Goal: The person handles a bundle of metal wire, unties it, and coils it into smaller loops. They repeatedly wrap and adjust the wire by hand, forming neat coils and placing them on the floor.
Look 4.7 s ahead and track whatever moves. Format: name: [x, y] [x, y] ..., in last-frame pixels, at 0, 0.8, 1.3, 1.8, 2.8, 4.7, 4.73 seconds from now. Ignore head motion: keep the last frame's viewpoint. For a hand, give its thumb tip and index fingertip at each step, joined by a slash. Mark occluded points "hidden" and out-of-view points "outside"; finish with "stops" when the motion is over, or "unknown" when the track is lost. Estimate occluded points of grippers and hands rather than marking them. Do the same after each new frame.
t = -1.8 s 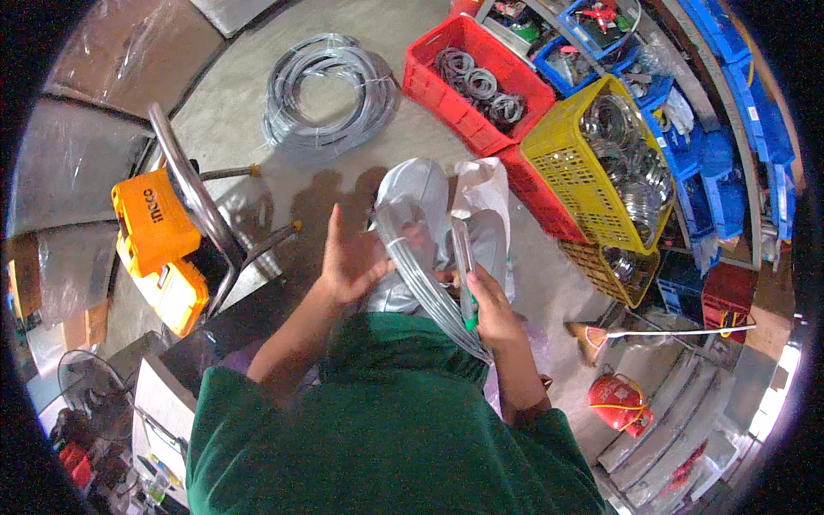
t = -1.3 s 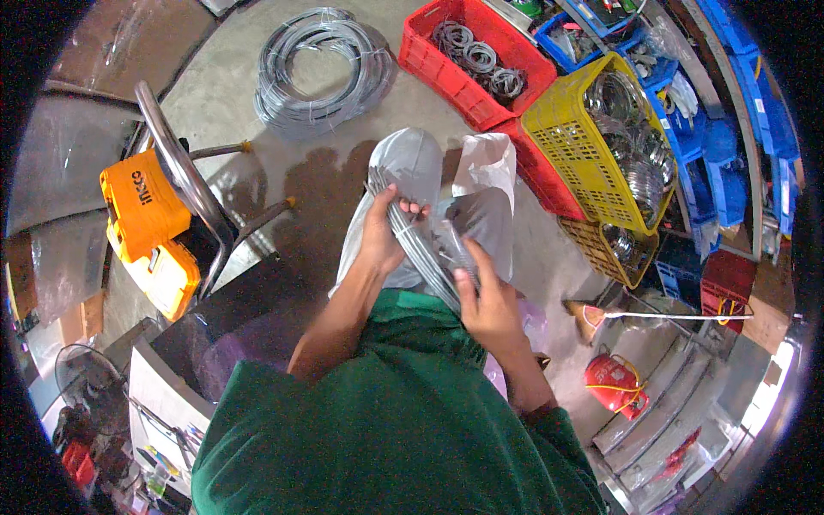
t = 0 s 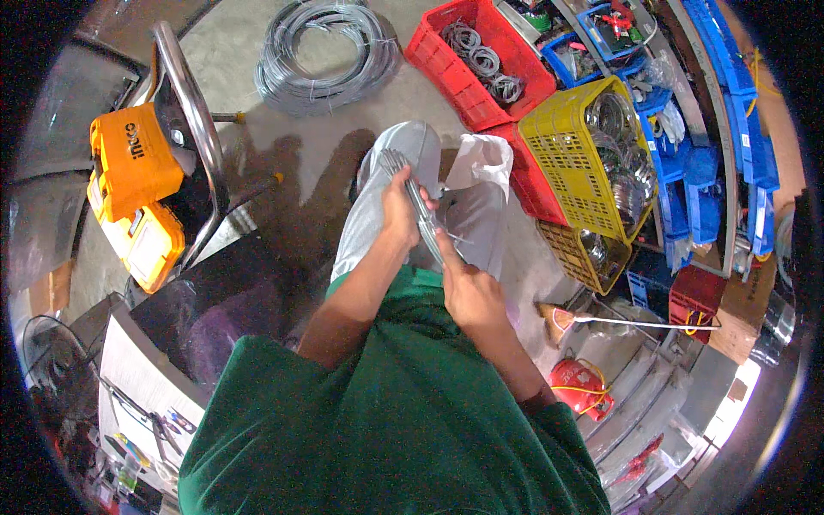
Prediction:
large coil of metal wire: [422, 219] [427, 229] [426, 223] [421, 215] [411, 255] [435, 263] [438, 264]
green-handled utility knife: [435, 234] [442, 250] [451, 226] [437, 230] hidden [500, 289] [502, 289]
left hand: [406, 168]/[415, 183] [405, 162]/[412, 180] [409, 165]/[416, 181] [409, 166]/[416, 181] [376, 175]/[374, 195] [330, 18]/[317, 37] [327, 19]/[316, 39]
right hand: [450, 272]/[445, 233] [451, 282]/[450, 249] [456, 267]/[458, 229] [449, 266]/[448, 229] [499, 278]/[494, 280] [495, 307]/[486, 301] [499, 307]/[488, 301]

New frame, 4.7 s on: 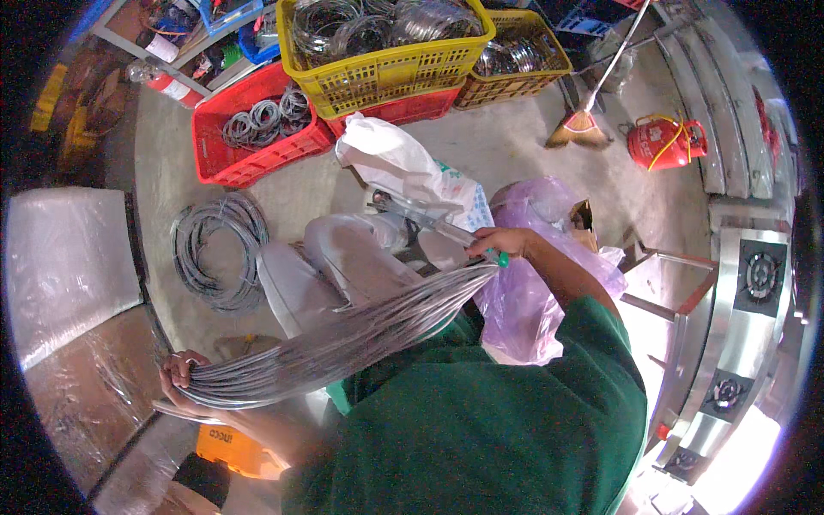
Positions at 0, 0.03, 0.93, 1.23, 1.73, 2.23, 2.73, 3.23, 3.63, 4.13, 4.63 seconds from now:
large coil of metal wire: [341, 345] [341, 345] [275, 301] [267, 317] [289, 312] [351, 288] [367, 304] [375, 337] [399, 351] [408, 313] [432, 292]
green-handled utility knife: [457, 234] [456, 235] [290, 259] [253, 290] [260, 293] [374, 189] [484, 203] [437, 190] [463, 249] [446, 263] [488, 243]
left hand: [159, 376]/[169, 381] [160, 377]/[170, 380] [278, 315]/[275, 314] [271, 322]/[270, 314] [297, 324]/[328, 270] [297, 304]/[307, 303] [287, 339]/[296, 340] [267, 375]/[275, 373] [297, 369]/[302, 362] [419, 234]/[418, 247] [448, 313]/[443, 296]
right hand: [467, 255]/[463, 253] [467, 254]/[463, 252] [280, 281]/[290, 281] [247, 312]/[262, 302] [255, 312]/[261, 315] [362, 213]/[364, 206] [466, 191]/[467, 203] [412, 214]/[419, 211] [426, 274]/[443, 260] [413, 290]/[432, 270] [486, 250]/[482, 232]

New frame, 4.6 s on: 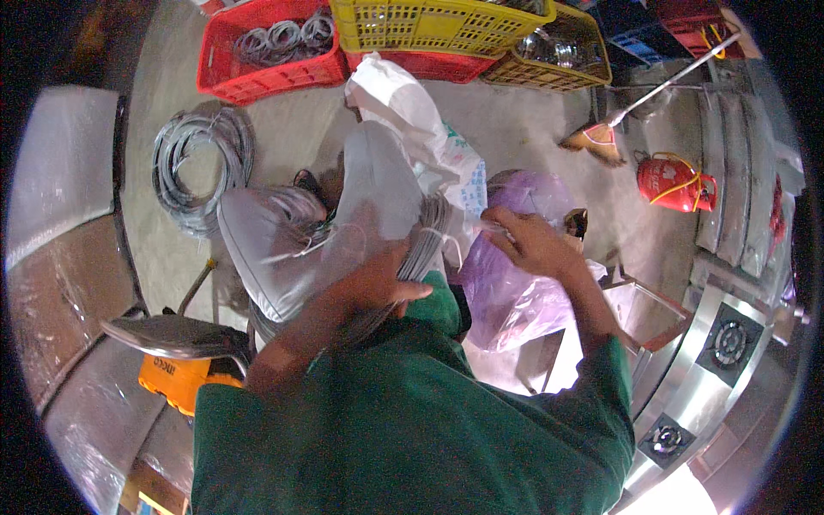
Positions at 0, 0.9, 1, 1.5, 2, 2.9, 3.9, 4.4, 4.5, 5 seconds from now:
large coil of metal wire: [415, 264] [385, 300] [385, 301] [389, 301] [384, 302] [388, 298] [387, 298] [380, 305] stops
green-handled utility knife: [489, 228] [427, 258] [428, 258] [484, 190] [432, 261] [432, 258] [427, 261] [516, 188] [500, 185] [429, 268]
left hand: [428, 291]/[425, 271] [373, 337]/[385, 305] [373, 335]/[385, 307] [374, 332]/[385, 303] [374, 332]/[385, 305] [376, 332]/[388, 301] [377, 333]/[387, 306] [370, 341]/[384, 305] [370, 341]/[385, 308] [371, 344]/[390, 311]
right hand: [486, 234]/[486, 214] [428, 270]/[437, 240] [430, 270]/[438, 239] [483, 208]/[499, 178] [448, 262]/[425, 245] [483, 234]/[441, 237] [462, 246]/[426, 249] [536, 174]/[504, 165] [534, 201]/[504, 186] [463, 261]/[434, 258]

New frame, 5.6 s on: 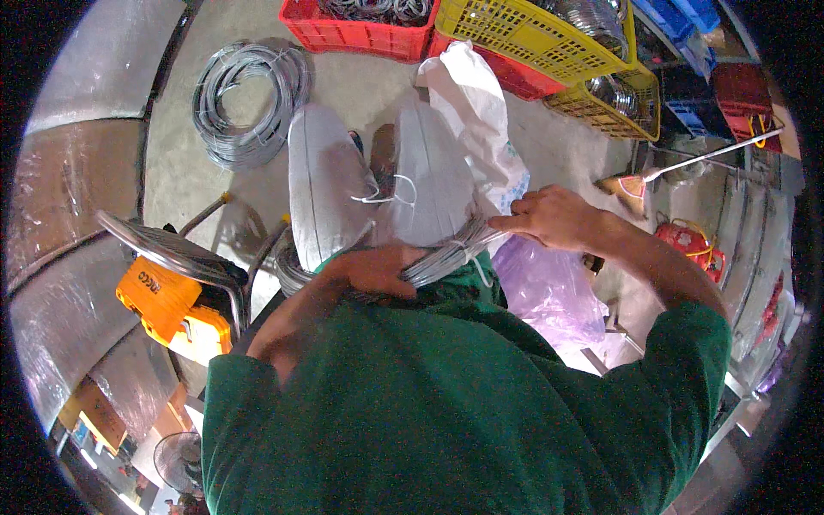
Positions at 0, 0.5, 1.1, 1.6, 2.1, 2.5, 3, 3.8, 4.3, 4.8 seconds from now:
large coil of metal wire: [427, 268] [426, 267] [436, 263] [441, 263] [440, 264] [438, 265] [443, 268] [418, 219] [331, 256] [338, 254]
green-handled utility knife: [489, 236] [562, 188] [493, 249] [500, 241] [497, 239] [498, 239] [502, 245] [547, 208] [282, 140] [279, 464]
left hand: [411, 296]/[433, 270] [411, 287]/[438, 258] [412, 295]/[439, 265] [418, 293]/[434, 268] [421, 295]/[439, 269] [423, 295]/[439, 272] [429, 300]/[446, 270] [409, 266]/[420, 219] [404, 194]/[398, 195] [404, 215]/[402, 206]
right hand: [526, 231]/[498, 221] [587, 187]/[569, 169] [487, 264]/[504, 237] [494, 257]/[509, 229] [497, 252]/[516, 226] [493, 255]/[504, 228] [504, 251]/[521, 232] [535, 209]/[548, 179] [268, 156]/[242, 95] [287, 470]/[271, 462]

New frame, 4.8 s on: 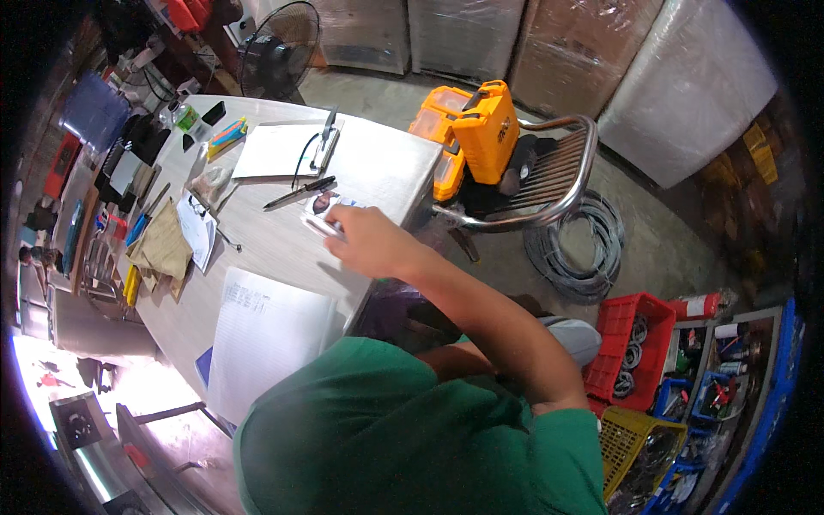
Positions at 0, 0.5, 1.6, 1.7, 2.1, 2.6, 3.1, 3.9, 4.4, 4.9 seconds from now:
large coil of metal wire: [515, 356] [527, 370] [497, 419] [490, 412] [483, 397] [466, 412] [507, 415] [504, 407] [511, 405] [514, 406]
green-handled utility knife: [324, 227] [312, 246] hidden hidden hidden hidden hidden hidden hidden hidden
left hand: [535, 408]/[536, 404] [562, 402]/[564, 394] [500, 297]/[506, 299] [464, 298]/[483, 298] [459, 301]/[483, 304] [523, 383]/[520, 371] [519, 370]/[521, 369] [511, 372]/[518, 375] [524, 386]/[530, 384] [526, 388]/[535, 388]
right hand: [327, 245]/[331, 217] [610, 332]/[612, 313] [558, 491]/[560, 483] [555, 489]/[554, 483] [530, 482]/[532, 475] [470, 477]/[471, 468] [549, 453]/[556, 452] [521, 423]/[529, 423] [524, 432]/[531, 428] [529, 426]/[537, 425]

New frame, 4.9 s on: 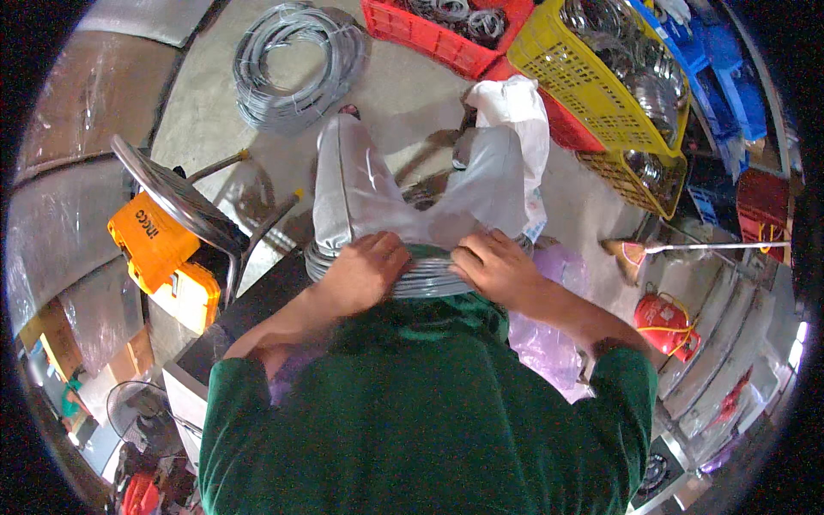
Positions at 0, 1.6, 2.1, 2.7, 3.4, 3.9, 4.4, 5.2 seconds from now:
large coil of metal wire: [429, 274] [428, 257] stops
single length of metal wire: hidden [620, 16] [555, 195] [499, 142] [414, 135] [433, 163] [424, 69] [431, 19]
left hand: [400, 272]/[403, 258] [274, 20]/[266, 57] [443, 199]/[397, 176] [373, 150]/[348, 149] [391, 131]/[384, 94] [408, 152]/[405, 112] [358, 126]/[373, 99] [483, 108]/[477, 94]

